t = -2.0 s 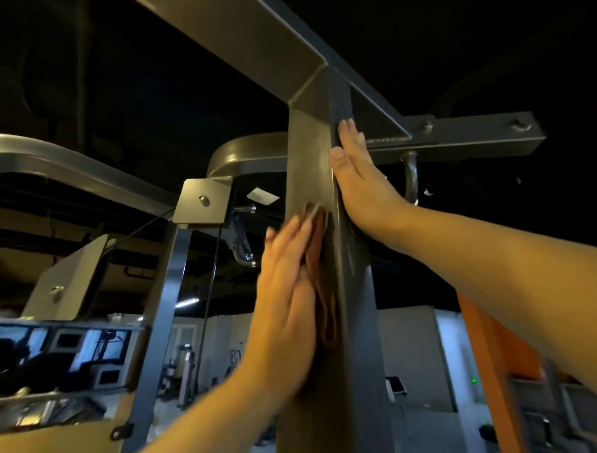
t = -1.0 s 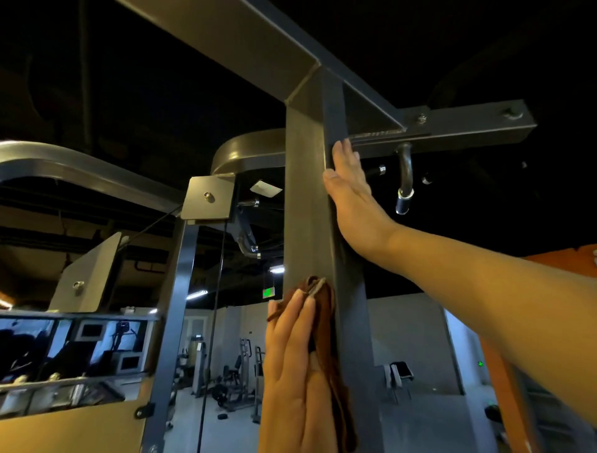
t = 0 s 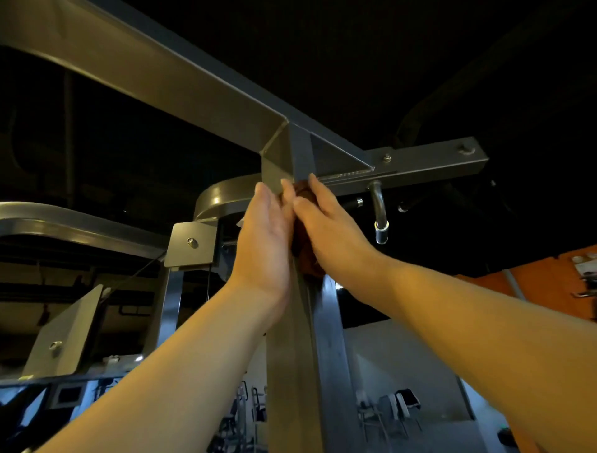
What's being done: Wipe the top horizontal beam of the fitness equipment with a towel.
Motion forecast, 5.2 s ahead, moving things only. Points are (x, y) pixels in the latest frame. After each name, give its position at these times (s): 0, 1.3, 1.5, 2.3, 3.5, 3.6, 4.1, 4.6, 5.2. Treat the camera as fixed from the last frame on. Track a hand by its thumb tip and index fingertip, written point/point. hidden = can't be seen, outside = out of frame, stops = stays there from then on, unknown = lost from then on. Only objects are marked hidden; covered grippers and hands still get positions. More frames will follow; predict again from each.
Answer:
reddish-brown towel: (304, 229) (308, 208) (309, 214) (300, 245) (305, 234) (309, 232) (322, 322) (336, 440) (334, 350)
left hand: (275, 187)/(297, 180) (297, 243)/(291, 211) (298, 243)/(288, 211) (296, 244)/(304, 217) (298, 257)/(292, 227) (298, 265)/(287, 230) (295, 282)/(286, 246) (304, 401)/(292, 349) (291, 347)/(297, 315)
right hand: (294, 194)/(306, 172) (312, 200)/(312, 166) (315, 202)/(313, 167) (309, 242)/(290, 213) (314, 233)/(301, 205) (317, 233)/(302, 205) (333, 334)/(327, 298) (350, 450)/(340, 394) (341, 355)/(337, 316)

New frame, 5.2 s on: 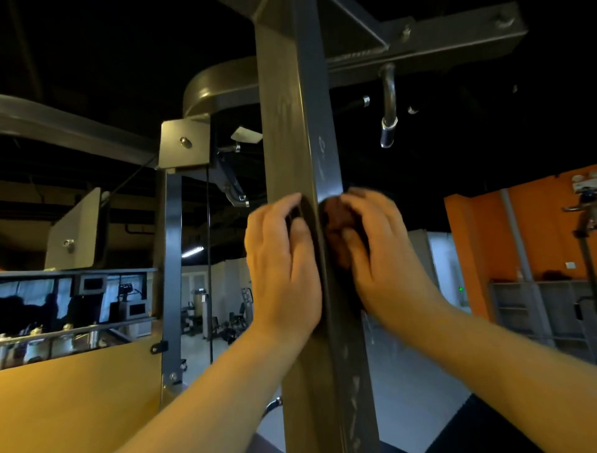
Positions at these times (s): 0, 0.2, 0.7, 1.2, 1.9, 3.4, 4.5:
reddish-brown towel: (337, 227) (328, 198) (322, 183) (315, 158) (335, 162) (321, 139) (312, 146)
left hand: (295, 221)/(300, 195) (306, 160)/(294, 123) (299, 153)/(300, 119) (296, 149)/(297, 109) (298, 152)/(293, 110) (297, 151)/(293, 109) (297, 183)/(295, 138)
right hand: (344, 231)/(341, 197) (335, 202)/(331, 169) (332, 185)/(323, 149) (324, 160)/(315, 114) (344, 160)/(327, 135) (330, 133)/(318, 99) (321, 138)/(309, 100)

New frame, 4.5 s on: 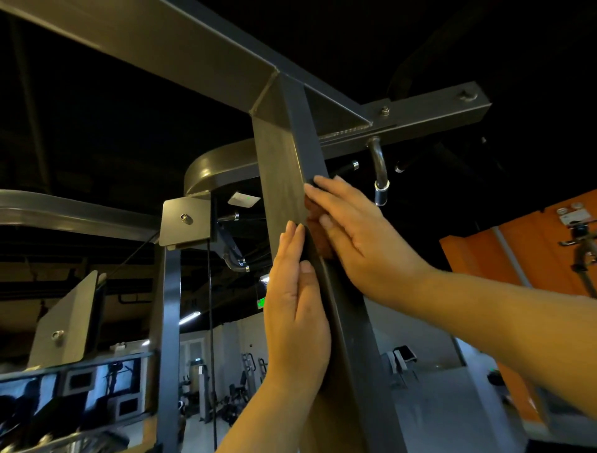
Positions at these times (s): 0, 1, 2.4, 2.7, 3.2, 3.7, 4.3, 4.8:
reddish-brown towel: (317, 224) (318, 247) (334, 263) (332, 278) (327, 264) (316, 230) (314, 195) (314, 221)
left hand: (308, 265)/(301, 221) (311, 263)/(304, 221) (321, 251)/(314, 209) (310, 253)/(305, 218) (310, 261)/(300, 222) (308, 261)/(297, 225) (305, 262)/(302, 226) (310, 264)/(299, 225)
right hand: (326, 217)/(310, 183) (329, 240)/(304, 204) (343, 257)/(322, 217) (341, 277)/(322, 226) (335, 258)/(315, 215) (326, 224)/(307, 185) (319, 194)/(307, 164) (325, 213)/(310, 178)

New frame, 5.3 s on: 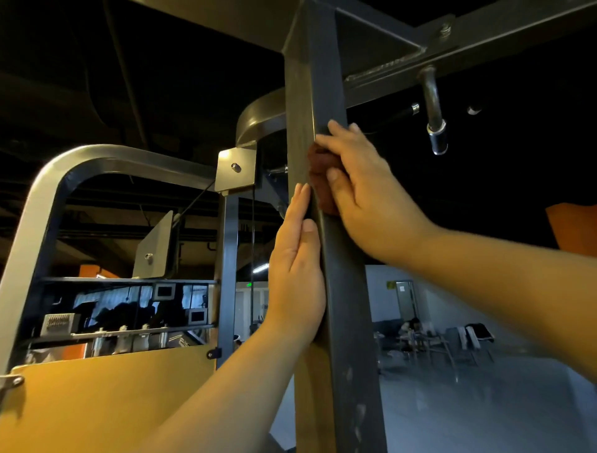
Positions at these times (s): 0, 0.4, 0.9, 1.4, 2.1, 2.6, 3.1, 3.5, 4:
reddish-brown towel: (321, 176) (322, 212) (319, 239) (323, 270) (320, 281) (316, 276) (310, 220) (333, 267) (320, 258)
left hand: (307, 221)/(303, 188) (311, 232)/(303, 202) (312, 257)/(304, 224) (309, 275)/(302, 237) (313, 278)/(306, 240) (313, 298)/(307, 256) (306, 257)/(319, 236) (322, 258)/(319, 216) (322, 269)/(313, 233)
right hand: (332, 171)/(317, 134) (334, 205)/(314, 169) (328, 240)/(318, 193) (335, 272)/(326, 221) (336, 273)/(315, 229) (329, 269)/(312, 222) (322, 229)/(305, 180) (344, 280)/(332, 227) (331, 265)/(320, 217)

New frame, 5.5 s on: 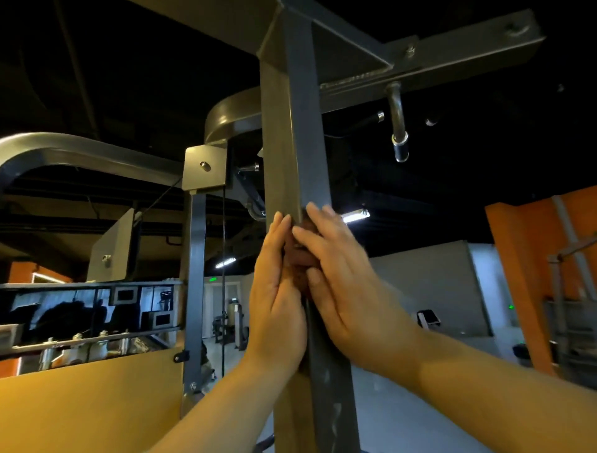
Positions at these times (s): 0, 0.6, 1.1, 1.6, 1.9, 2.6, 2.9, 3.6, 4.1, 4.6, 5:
reddish-brown towel: (299, 259) (295, 258) (298, 249) (306, 231) (303, 239) (315, 292) (312, 315) (312, 327) (312, 315) (321, 334) (319, 320)
left hand: (295, 266)/(290, 219) (300, 260)/(290, 220) (295, 265)/(288, 221) (293, 261)/(290, 219) (296, 266)/(292, 221) (290, 298)/(286, 257) (294, 306)/(286, 262) (293, 326)/(286, 282) (294, 355)/(285, 309) (294, 363)/(286, 315) (292, 364)/(283, 319)
right hand: (311, 267)/(298, 227) (312, 256)/(292, 222) (310, 254)/(290, 213) (313, 241)/(307, 201) (306, 255)/(303, 203) (325, 302)/(311, 256) (316, 334)/(314, 281) (321, 336)/(308, 288) (322, 326)/(312, 272) (325, 360)/(318, 300) (322, 342)/(319, 286)

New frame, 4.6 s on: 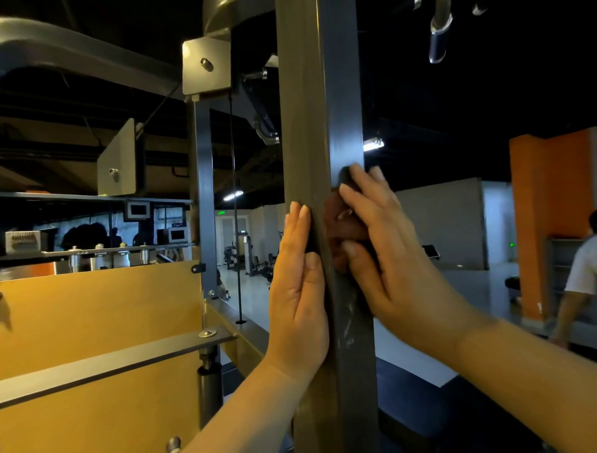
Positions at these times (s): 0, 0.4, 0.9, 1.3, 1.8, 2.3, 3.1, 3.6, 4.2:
reddish-brown towel: (342, 224) (341, 212) (344, 203) (348, 200) (353, 233) (348, 254) (347, 192) (340, 156) (309, 255)
left hand: (313, 253)/(304, 210) (310, 255)/(301, 215) (310, 263)/(301, 222) (308, 260)/(301, 221) (318, 240)/(305, 196) (318, 240)/(305, 197) (307, 259)/(300, 220) (299, 268)/(298, 230) (303, 275)/(297, 237)
right hand: (346, 248)/(341, 191) (343, 232)/(342, 177) (344, 220)/(349, 163) (351, 219)/(354, 164) (349, 253)/(353, 194) (347, 270)/(345, 211) (351, 206)/(350, 154) (342, 166)/(346, 115) (314, 271)/(295, 224)

